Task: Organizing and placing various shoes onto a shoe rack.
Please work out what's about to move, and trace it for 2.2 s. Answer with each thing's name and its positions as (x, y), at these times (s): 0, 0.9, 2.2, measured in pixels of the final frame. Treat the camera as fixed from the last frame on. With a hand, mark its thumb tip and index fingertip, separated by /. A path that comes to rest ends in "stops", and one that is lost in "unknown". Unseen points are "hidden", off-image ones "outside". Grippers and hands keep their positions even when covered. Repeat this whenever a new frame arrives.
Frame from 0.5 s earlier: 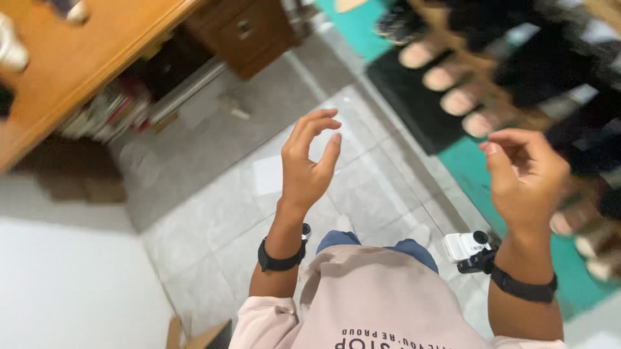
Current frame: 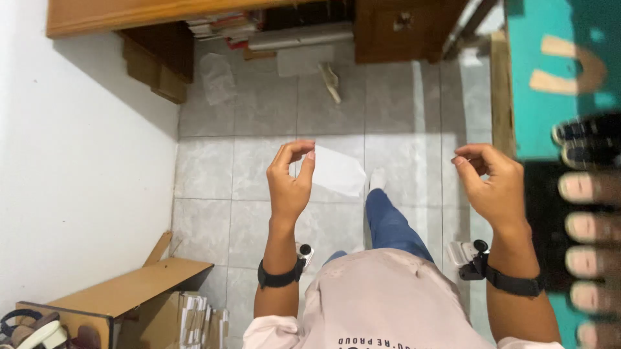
left hand: (310, 152)/(312, 145) outside outside
right hand: (459, 156)/(461, 149) outside outside

